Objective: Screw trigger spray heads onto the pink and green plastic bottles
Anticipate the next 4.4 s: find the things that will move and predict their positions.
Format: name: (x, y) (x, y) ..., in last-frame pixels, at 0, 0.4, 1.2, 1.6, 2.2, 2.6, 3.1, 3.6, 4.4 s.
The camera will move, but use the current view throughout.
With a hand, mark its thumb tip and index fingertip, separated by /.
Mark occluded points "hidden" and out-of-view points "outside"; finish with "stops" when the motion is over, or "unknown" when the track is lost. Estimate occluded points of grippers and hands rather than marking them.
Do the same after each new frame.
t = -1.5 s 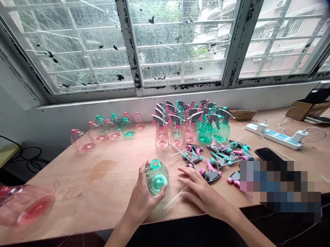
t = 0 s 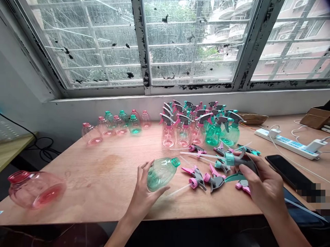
green plastic bottle: (161, 174) (169, 178) (173, 183) (173, 186) stops
teal and grey trigger spray head: (241, 163) (210, 177) (206, 190) stops
left hand: (168, 183)/(155, 160) (172, 192)/(157, 161) (171, 205)/(150, 166) (170, 197)/(158, 165) (173, 207)/(157, 166) (168, 199)/(156, 167) (172, 206)/(156, 166) (170, 201)/(156, 167) (172, 206)/(157, 167)
right hand: (239, 164)/(235, 155) (207, 180)/(203, 171) (195, 193)/(193, 184) (196, 191)/(194, 183) (195, 193)/(194, 184) (196, 192)/(194, 184) (194, 195)/(193, 185) stops

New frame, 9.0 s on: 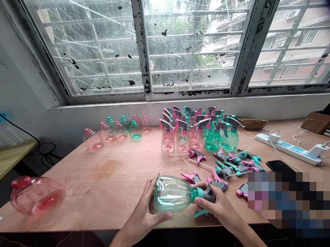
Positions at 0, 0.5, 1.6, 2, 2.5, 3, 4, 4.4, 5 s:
left hand: (172, 214)/(160, 173) (169, 206)/(159, 173) (169, 208)/(155, 172) (167, 205)/(156, 172) (170, 208)/(156, 173) (168, 204)/(156, 172) (171, 211)/(156, 173) stops

